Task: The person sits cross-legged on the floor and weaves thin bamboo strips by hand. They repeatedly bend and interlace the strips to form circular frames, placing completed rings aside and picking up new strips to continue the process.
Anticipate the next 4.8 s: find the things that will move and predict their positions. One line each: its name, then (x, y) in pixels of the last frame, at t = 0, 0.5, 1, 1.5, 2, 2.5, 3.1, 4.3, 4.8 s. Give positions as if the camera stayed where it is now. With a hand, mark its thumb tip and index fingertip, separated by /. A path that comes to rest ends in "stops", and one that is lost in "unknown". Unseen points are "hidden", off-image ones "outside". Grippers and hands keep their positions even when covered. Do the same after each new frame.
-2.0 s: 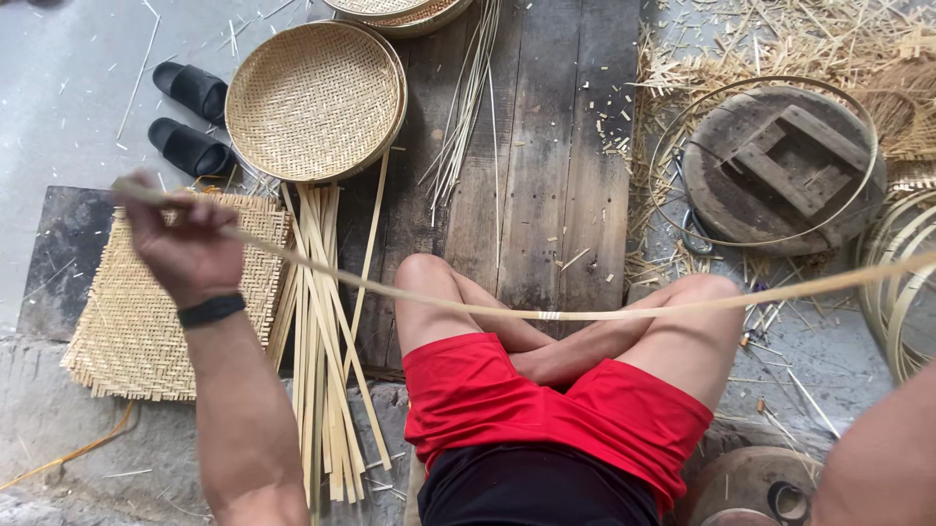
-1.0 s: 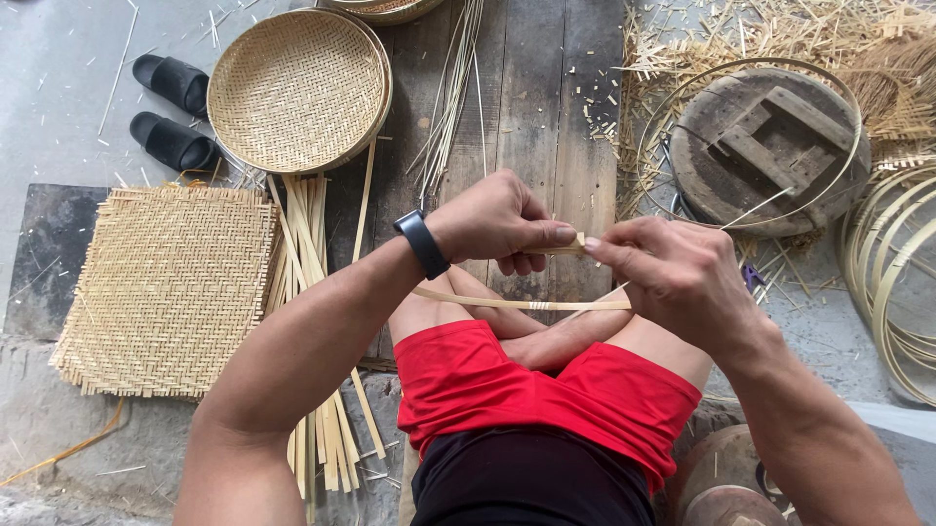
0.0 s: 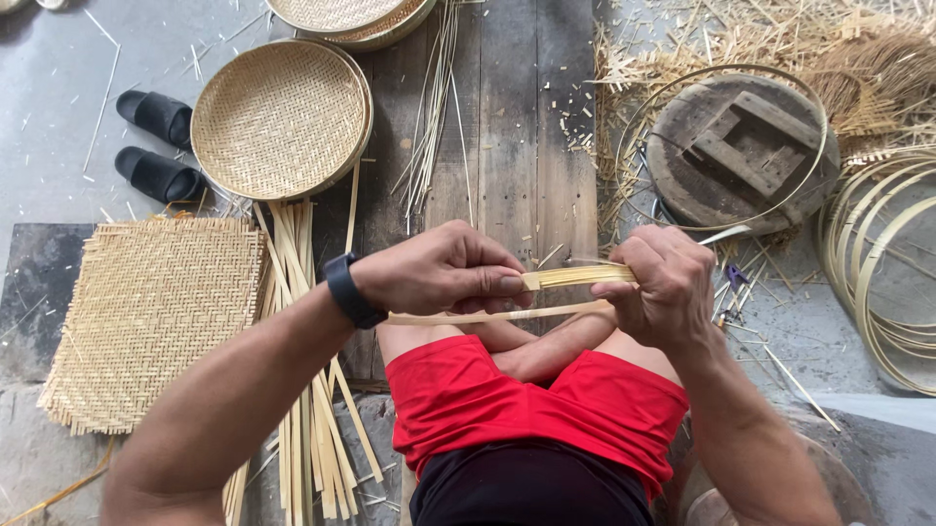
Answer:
bamboo strip hoop: (505, 314) (575, 150) (578, 162) (579, 175) (571, 188) (552, 179) (565, 183) (555, 220) (663, 270)
thin bamboo binding strip: (720, 237) (580, 262) (557, 262) (546, 265) (579, 278) (561, 277) (538, 276) (612, 298) (521, 291)
left hand: (516, 284)/(528, 302) (510, 253)/(526, 257) (515, 262)/(532, 261) (524, 282)/(535, 274) (518, 285)/(525, 282) (491, 273)/(505, 274) (509, 279)/(522, 277) (533, 276)/(536, 277) (559, 327)/(569, 323)
right hand: (588, 280)/(616, 265) (614, 266)/(622, 273) (579, 277)/(583, 273) (552, 260)/(558, 275) (610, 254)/(609, 269) (707, 241)/(672, 248) (553, 284)/(560, 285) (563, 289)/(556, 273) (538, 243)/(537, 256)

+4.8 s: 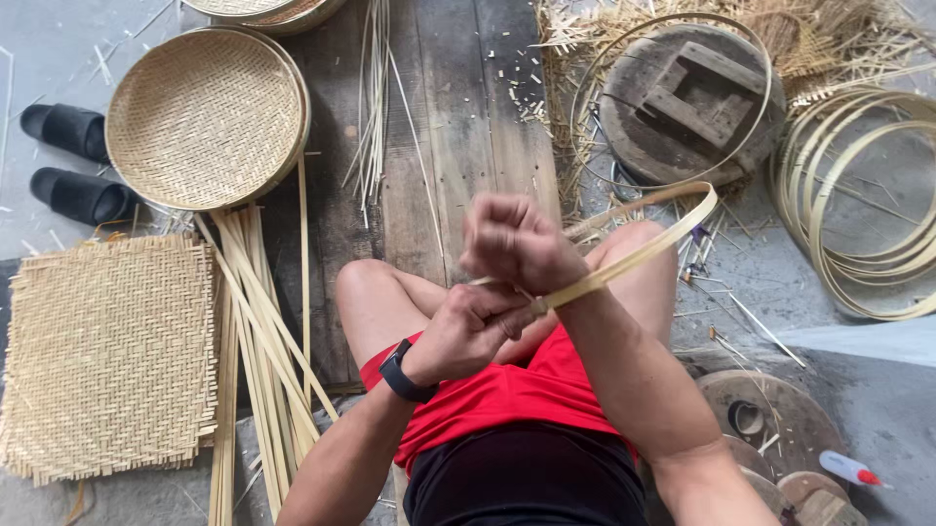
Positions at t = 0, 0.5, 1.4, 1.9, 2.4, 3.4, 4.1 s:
bamboo strip hoop: (622, 241) (536, 184) (533, 184) (568, 195) (500, 142) (547, 150) (523, 318)
thin bamboo binding strip: (483, 281) (497, 262) (453, 322) (492, 259) (476, 265) (508, 222) hidden
left hand: (525, 312)/(535, 307) (491, 266)/(496, 257) (474, 262)/(481, 256) (482, 285)/(495, 271) (450, 256)/(460, 258) (469, 263)/(462, 235) (450, 243)/(447, 239)
right hand: (493, 228)/(494, 242) (497, 299)/(496, 295) (490, 309)/(493, 299) (480, 242)/(474, 251) (491, 296)/(487, 298) (484, 252)/(472, 246) (462, 236)/(460, 235)

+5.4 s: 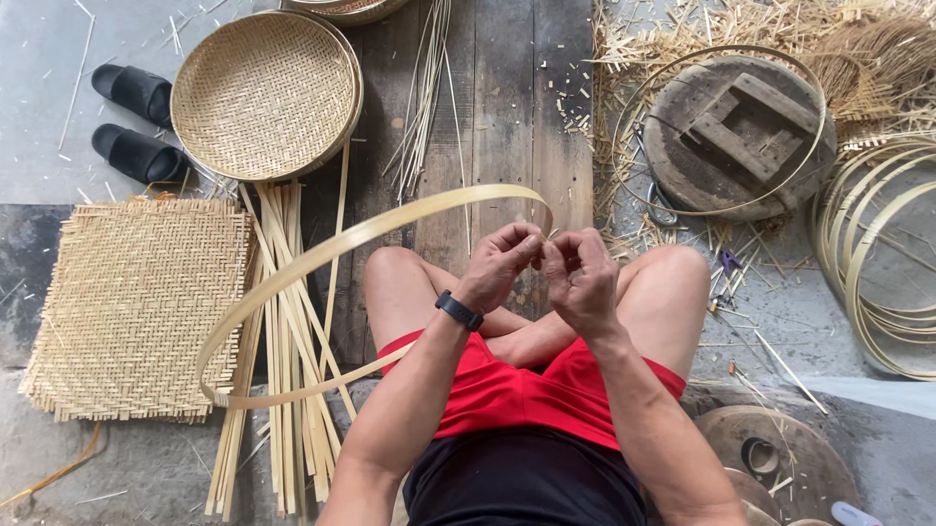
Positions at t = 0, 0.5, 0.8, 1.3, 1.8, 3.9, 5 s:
bamboo strip hoop: (373, 292) (380, 295) (373, 240) (399, 214) (549, 97) (614, 188) (614, 188)
left hand: (536, 233)/(545, 232) (539, 226)/(527, 245) (537, 227)/(552, 250) (543, 244)/(550, 272) (516, 196)/(507, 181) unknown
right hand: (546, 249)/(555, 248) (538, 257)/(550, 254) (562, 236)/(550, 235) (544, 222)/(546, 233) (559, 181)/(547, 189) (595, 254)/(599, 246) (568, 284)/(577, 277)

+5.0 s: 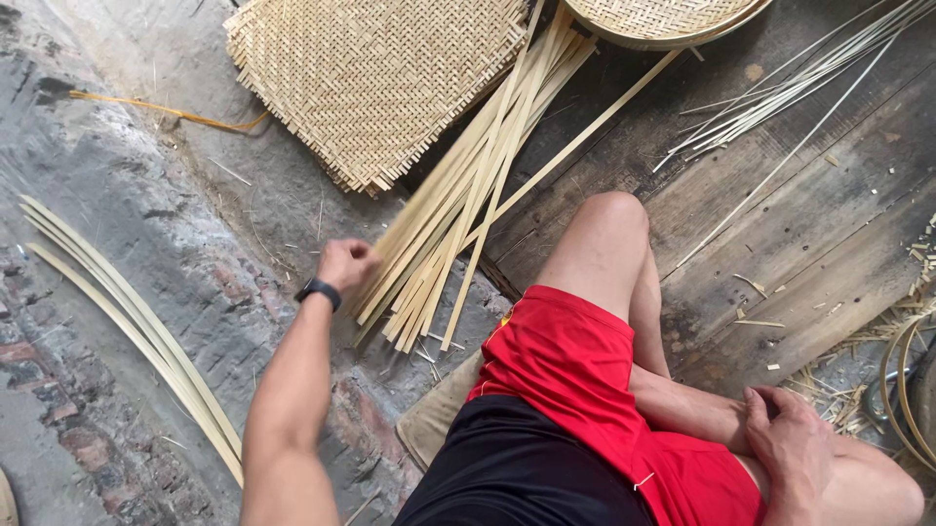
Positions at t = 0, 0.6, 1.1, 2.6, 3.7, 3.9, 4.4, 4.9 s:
flat bamboo strip: hidden (456, 163) (540, 234) (819, 249) (844, 259) (831, 256) (821, 268) (855, 245)
flat bamboo strip: hidden (461, 165) (546, 225) (795, 253) stops
flat bamboo strip: hidden hidden hidden hidden (479, 163) (479, 166) (471, 151) (663, 168)
left hand: (385, 246)/(377, 241) (392, 281)/(393, 277) (511, 361)/(515, 353) (628, 305)/(622, 300) (452, 265)/(437, 248) (452, 258)/(445, 250) (441, 260)/(441, 251) (574, 279)/(583, 268)
right hand: (746, 385)/(756, 385) (745, 387)/(754, 384) (599, 359)/(590, 342) (730, 342)/(715, 338) (742, 370)/(727, 366) (736, 370)/(721, 365) (736, 370)/(721, 367) (741, 345)/(729, 340)

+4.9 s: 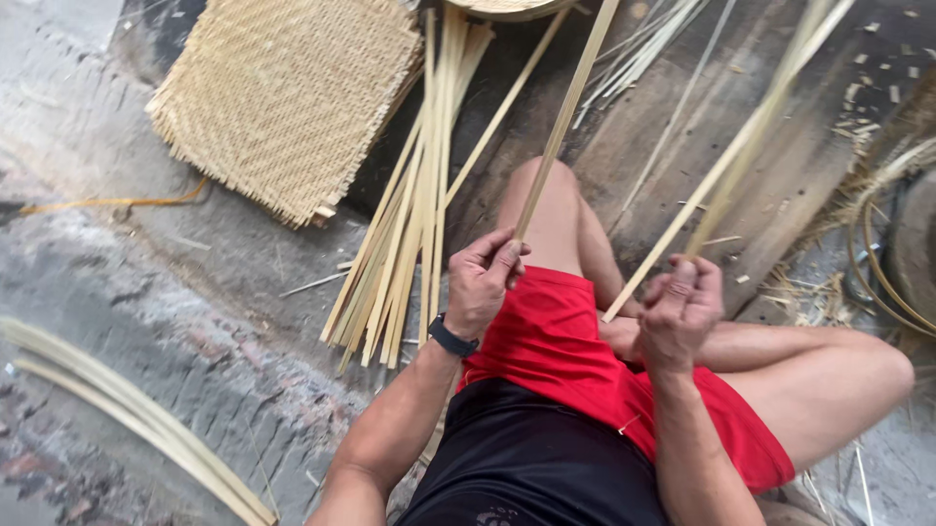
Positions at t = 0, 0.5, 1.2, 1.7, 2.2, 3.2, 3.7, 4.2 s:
thin bamboo binding strip: (676, 117) (676, 117) (676, 117) (676, 117) (676, 117) (670, 122) (732, 139) (685, 228)
flat bamboo strip: (753, 139) (897, 230) (885, 263) (872, 269) (883, 257) (766, 83) (781, 103) (838, 190)
flat bamboo strip: (563, 120) (595, 277) (607, 307) (584, 336) (584, 334) (529, 203) (513, 251) (543, 300)
left hand: (513, 247)/(521, 234) (417, 308)/(422, 307) (689, 293)/(692, 293) (683, 303)/(683, 312) (684, 298)/(682, 314) (598, 173)/(601, 186) (604, 191)/(608, 205) (642, 264)/(652, 269)
right hand: (683, 263)/(675, 262) (809, 264)/(812, 249) (761, 287)/(766, 285) (802, 281)/(808, 281) (804, 272)/(810, 270) (649, 144)/(666, 152) (679, 248)/(679, 230) (698, 283)/(699, 284)

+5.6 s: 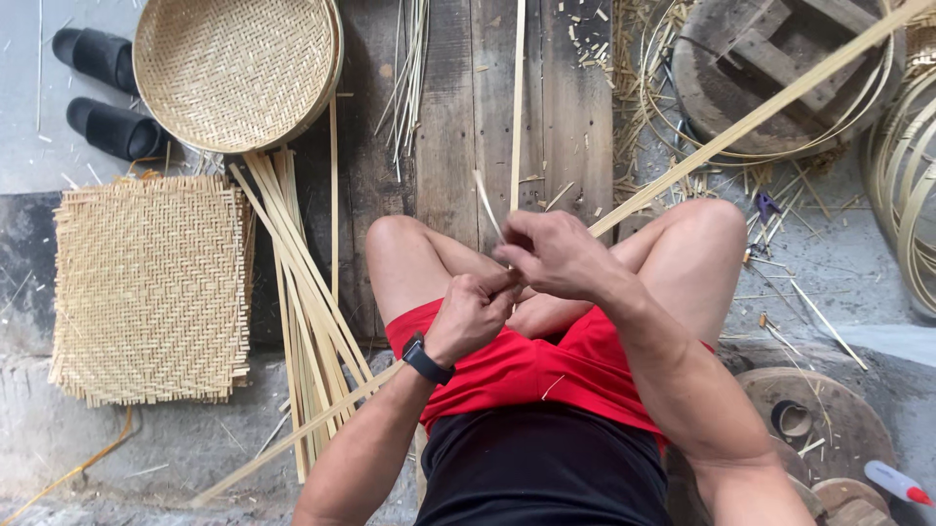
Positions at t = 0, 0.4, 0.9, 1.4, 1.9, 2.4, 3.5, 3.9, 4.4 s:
thin bamboo binding strip: (488, 209) (584, 248) (520, 268) (508, 271) (491, 242) (439, 149) (412, 220) (505, 251) (536, 270)
flat bamboo strip: (731, 134) (707, 140) (694, 140) (600, 122) (748, 162) (756, 171) (746, 168) (625, 113) (763, 225)
flat bamboo strip: (336, 408) (313, 425) (320, 432) (321, 422) (323, 412) (301, 371) (298, 388) (276, 463) (337, 382)
left hand: (515, 289)/(522, 284) (504, 278)/(517, 284) (517, 291)/(530, 283) (498, 270)/(506, 279) (518, 292)/(530, 288) (511, 278)/(513, 277) (518, 282)/(519, 281) (497, 253)/(504, 262) (542, 304)/(553, 306)
right hand: (504, 248)/(510, 244) (559, 266)/(554, 283) (507, 258)/(510, 264) (524, 292)/(525, 299) (488, 248)/(490, 262) (500, 236)/(504, 243) (502, 254)/(509, 248) (543, 299)/(535, 311) (514, 202)/(506, 232)

